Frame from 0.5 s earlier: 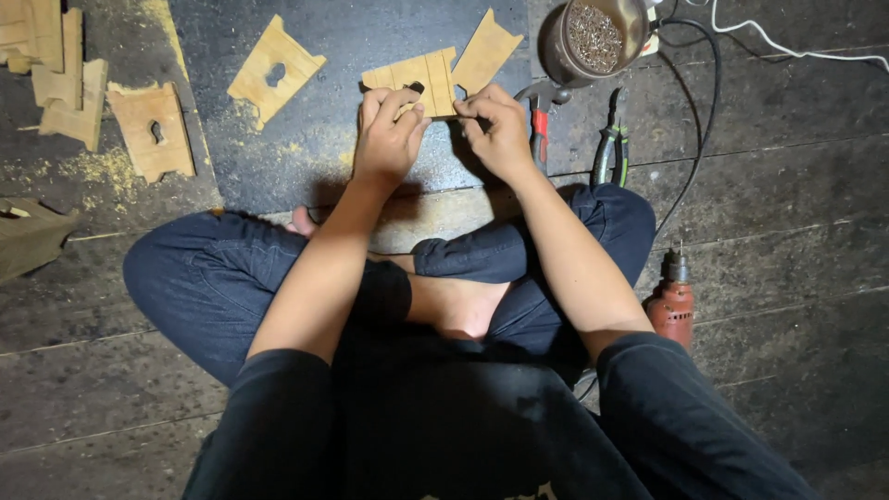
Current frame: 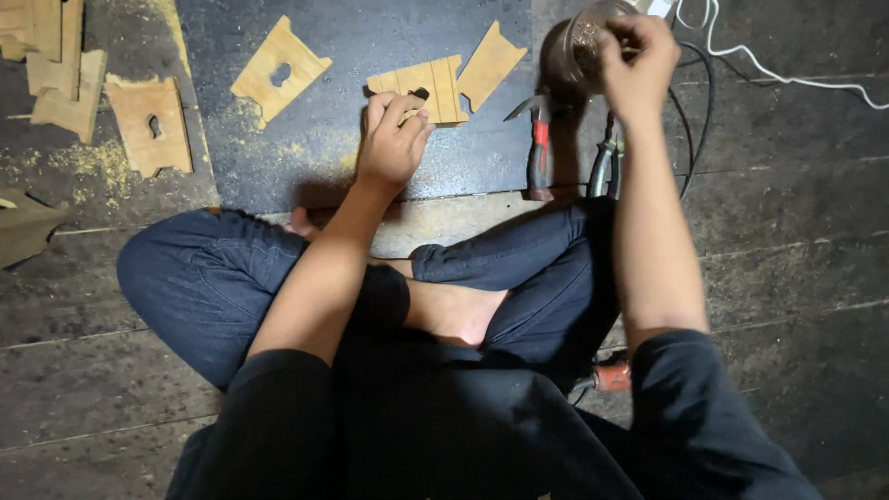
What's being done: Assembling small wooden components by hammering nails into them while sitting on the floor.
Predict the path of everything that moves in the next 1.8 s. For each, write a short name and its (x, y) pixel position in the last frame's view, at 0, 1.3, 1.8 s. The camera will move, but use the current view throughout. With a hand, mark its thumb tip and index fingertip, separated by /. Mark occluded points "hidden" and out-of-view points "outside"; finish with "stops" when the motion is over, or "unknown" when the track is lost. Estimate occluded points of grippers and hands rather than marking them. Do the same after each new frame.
right hand: (603, 41)/(607, 28) (611, 17)/(612, 23) (560, 33)/(565, 23)

